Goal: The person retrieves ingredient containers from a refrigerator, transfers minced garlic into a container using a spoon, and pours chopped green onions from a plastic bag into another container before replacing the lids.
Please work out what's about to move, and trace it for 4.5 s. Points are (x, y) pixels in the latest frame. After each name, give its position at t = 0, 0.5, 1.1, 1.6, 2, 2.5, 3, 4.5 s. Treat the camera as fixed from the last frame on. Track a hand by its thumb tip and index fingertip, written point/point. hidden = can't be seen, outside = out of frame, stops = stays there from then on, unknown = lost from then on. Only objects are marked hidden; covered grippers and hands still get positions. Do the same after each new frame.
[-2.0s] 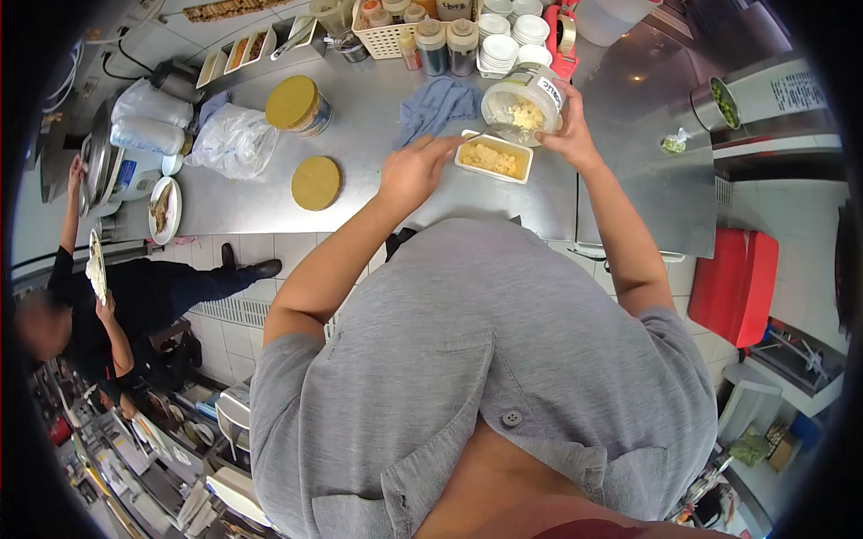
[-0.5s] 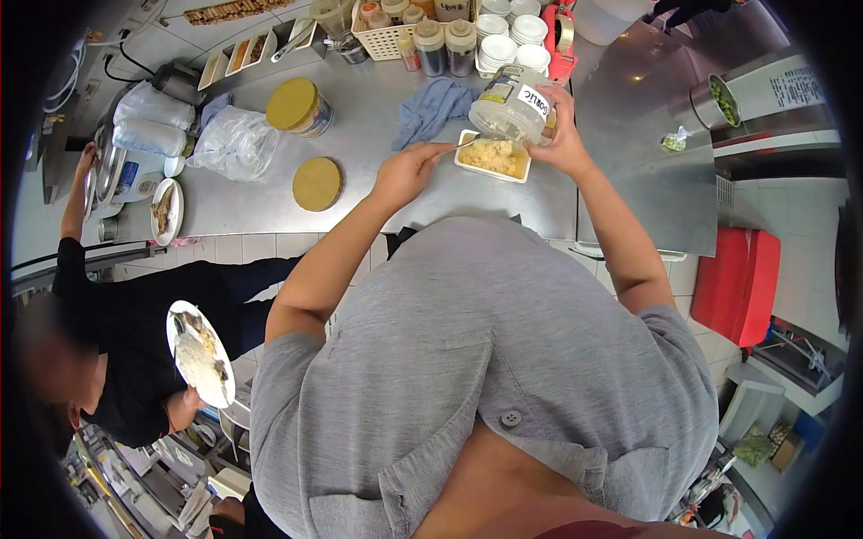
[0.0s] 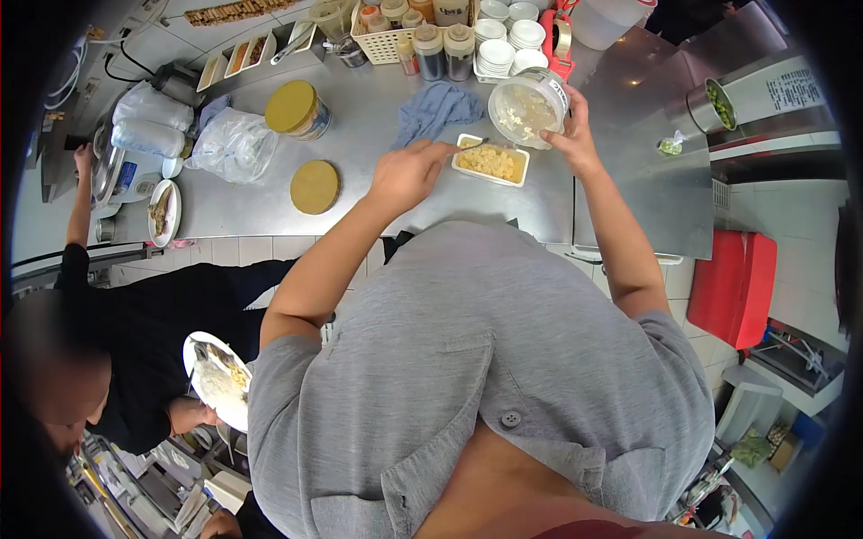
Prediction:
clear plastic jar labeled garlic: (529, 106) (513, 103) (502, 104) (508, 94) (505, 99) (514, 111) (508, 103) (622, 138)
metal spoon: (469, 146) (494, 111) (486, 96) (481, 97) (486, 109) (474, 147) (486, 113) (470, 151)
left hand: (439, 163)/(456, 151) (468, 128)/(489, 111) (463, 113)/(486, 92) (454, 120)/(470, 100) (452, 130)/(470, 112) (443, 159)/(455, 150) (458, 140)/(472, 126) (429, 158)/(436, 152)
right hand: (541, 134)/(562, 85) (532, 126)/(546, 78) (515, 116)/(530, 76) (524, 121)/(539, 67) (523, 131)/(536, 73) (533, 146)/(543, 91) (522, 139)/(544, 82) (634, 157)/(629, 151)

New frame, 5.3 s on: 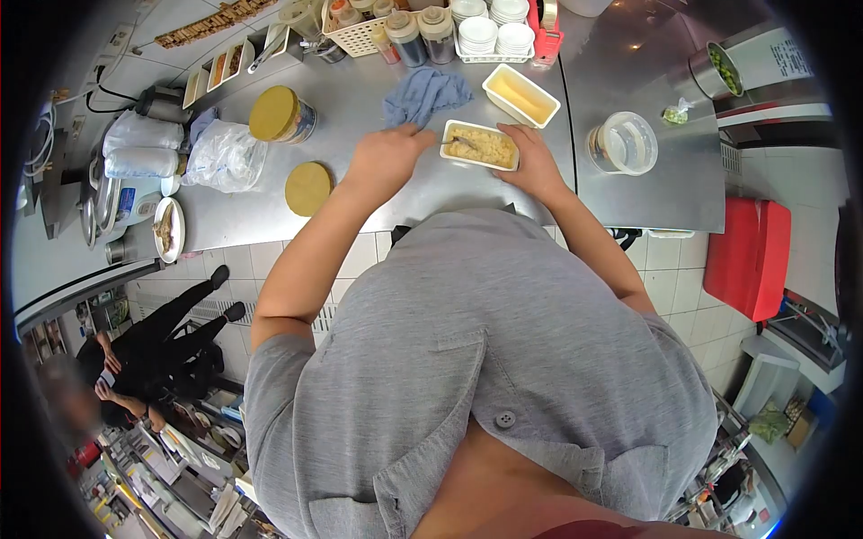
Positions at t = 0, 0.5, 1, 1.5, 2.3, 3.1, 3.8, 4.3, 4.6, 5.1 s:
metal spoon: (454, 141) (459, 139) (458, 146) (472, 148) (512, 98) hidden hidden hidden hidden hidden
white rectangular tray of minced garlic: (480, 146) (478, 146) (472, 143) (477, 144) (491, 143) (489, 151) (221, 58) (254, 45) stops
left hand: (411, 149)/(430, 143) (414, 150)/(434, 139) (413, 160)/(428, 151) (415, 176)/(435, 162) (469, 126)/(477, 113) (454, 172)/(476, 128) (228, 70)/(217, 63) (248, 41)/(227, 49) (212, 74)/(198, 84) (221, 78)/(184, 83)
right hand: (499, 172)/(500, 127) (496, 174)/(497, 127) (495, 176)/(484, 120) (503, 167)/(491, 124) (512, 179)/(531, 125) (545, 195)/(557, 172) (403, 163)/(409, 138) (429, 192)/(443, 173) (419, 183)/(433, 162) (417, 182)/(430, 161)

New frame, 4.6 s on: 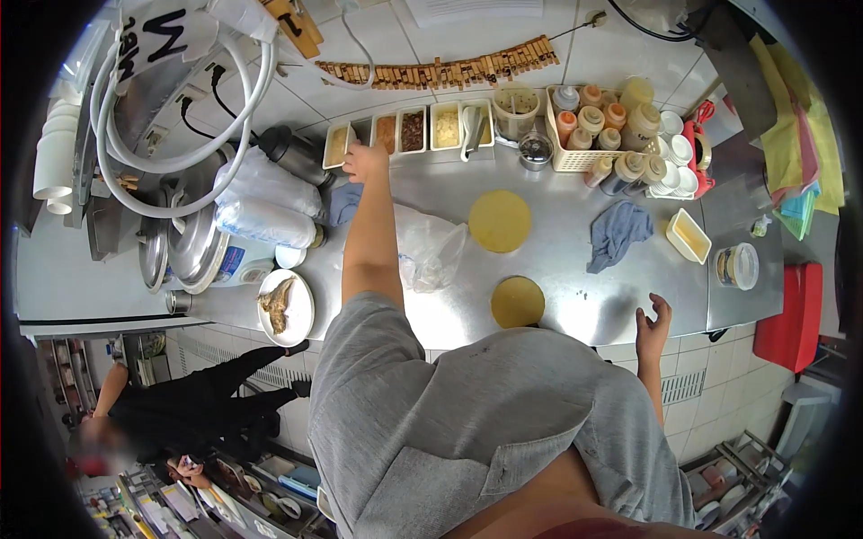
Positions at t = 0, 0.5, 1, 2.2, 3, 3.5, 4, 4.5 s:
white rectangular tray for green onions: (688, 236) (688, 236) (688, 236) (685, 232) (698, 245) (682, 245) (662, 304) hidden
plastic jar labeled chopped spring onion: (500, 224) (500, 224) (500, 224) (500, 224) (537, 231) (571, 255) (635, 285) (660, 278)
round mustard-yellow lid: (500, 221) (500, 221) (500, 221) (500, 221) (523, 224) (574, 251) (649, 293) (682, 298)
white tray of dark brown condiment: (413, 131) (407, 130) (391, 133) (399, 142) stops
white tray of orange condiment: (386, 132) (380, 130) (365, 134) (376, 147) stops
left hand: (382, 139)/(357, 145) (396, 148)/(341, 139) (381, 150)/(325, 148) (482, 244)/(459, 208) (552, 229)/(535, 195) (591, 273)/(586, 214) (640, 322)/(668, 265) (673, 315)/(691, 261)
right hand: (638, 312)/(650, 297) (636, 311)/(648, 296) (637, 311)/(649, 295) (683, 249)/(705, 223) (673, 301)/(691, 282) (683, 268)/(699, 238) (660, 312)/(670, 284) (693, 295)/(668, 267)

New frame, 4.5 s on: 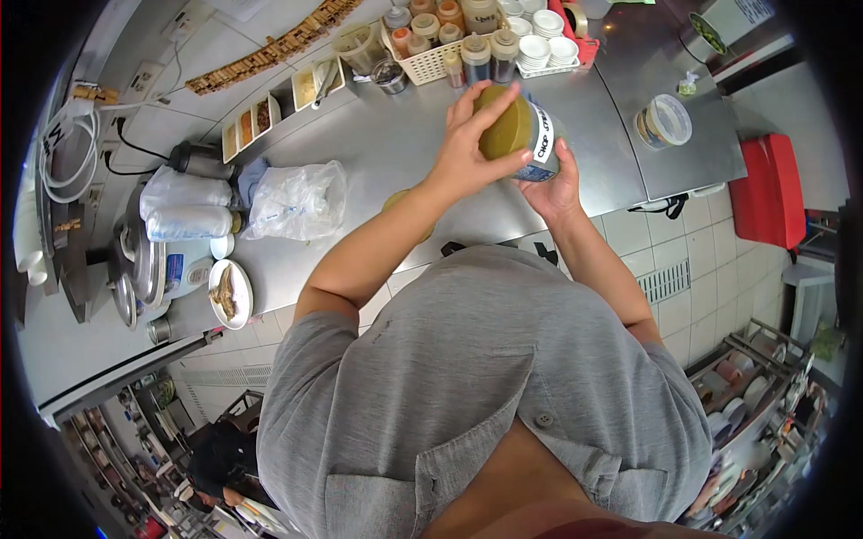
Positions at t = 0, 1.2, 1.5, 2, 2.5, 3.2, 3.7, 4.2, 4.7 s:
white rectangular tray for green onions: hidden (569, 167) (539, 163) (506, 165) (497, 165) (494, 164) (489, 163) (481, 161) (504, 172)
plastic jar labeled chopped spring onion: (520, 135) (511, 136) (479, 106) (483, 112) (490, 113) (487, 112) (482, 111) (453, 111) (401, 119)
round mustard-yellow lid: (502, 127) (437, 148) stops
left hand: (526, 159)/(514, 90) (481, 133)/(480, 106) (454, 116)/(448, 85) (465, 142)/(466, 84) (465, 155)/(480, 95) (459, 154)/(478, 95) (454, 153)/(470, 92) (432, 134)/(419, 88) (371, 132)/(390, 125)
right hand: (562, 136)/(527, 120) (548, 119)/(508, 115) (546, 171)/(562, 137) (531, 186)/(519, 146) (519, 182)/(507, 136) (517, 177)/(507, 131) (512, 176)/(503, 129) (510, 178)/(498, 136) (531, 189)/(528, 151)

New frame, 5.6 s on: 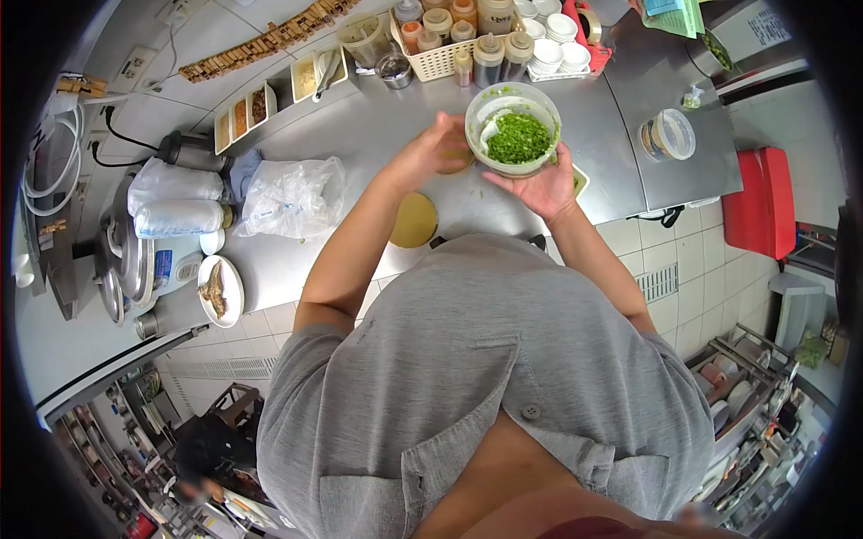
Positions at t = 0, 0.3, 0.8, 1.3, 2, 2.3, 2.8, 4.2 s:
white rectangular tray for green onions: (577, 181) (577, 181) (577, 181) (577, 181) (577, 181) (554, 168) (551, 167) (262, 82)
plastic jar labeled chopped spring onion: (512, 131) (505, 137) (488, 148) (489, 137) (467, 143) (433, 147) (441, 133) (424, 147)
round mustard-yellow lid: (453, 156) (444, 147) (444, 102) (468, 134) (446, 137) (434, 144) (411, 129) (422, 143)
left hand: (451, 117)/(468, 118) (433, 147)/(417, 137) (433, 119)/(420, 100) (481, 152)/(456, 86) (468, 166)/(444, 96) (445, 175)/(441, 116) (432, 132)/(421, 106) (287, 89)/(253, 99)
right hand: (560, 132)/(509, 122) (554, 133)/(513, 130) (533, 137)/(494, 142) (522, 124)/(483, 127) (491, 149)/(502, 120) (551, 203)/(572, 153) (545, 197)/(572, 152) (509, 157)/(514, 116)

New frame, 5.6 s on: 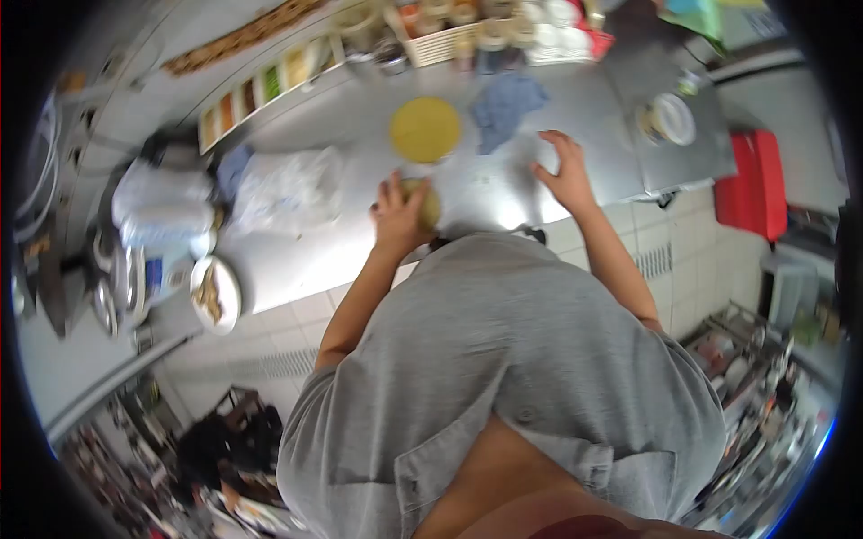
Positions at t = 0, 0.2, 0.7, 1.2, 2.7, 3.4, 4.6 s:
clear plastic jar labeled garlic: (666, 120) (666, 120) (666, 127) (589, 163) (566, 142) stops
white rectangular tray for green onions: (270, 84) (270, 84) (270, 84) (270, 84) (270, 84) (268, 78) (408, 203)
round mustard-yellow lid: (419, 205) (411, 199) (417, 208) (602, 137) (581, 136) stops
small plastic bag of chopped greens: (689, 82) (689, 82) (689, 82) (689, 82) (690, 96) (684, 105) (453, 179)
left hand: (428, 235)/(425, 182) (428, 226)/(410, 173) (439, 235)/(415, 186) (599, 177)/(626, 120) (296, 126)/(278, 120) (272, 96)/(273, 95) (435, 213)/(412, 181)
right hand: (538, 165)/(545, 134) (597, 154)/(626, 145) (654, 140)/(666, 143) (577, 171)/(592, 163) (672, 92)/(674, 95) (676, 118)/(677, 111) (454, 183)/(447, 173)

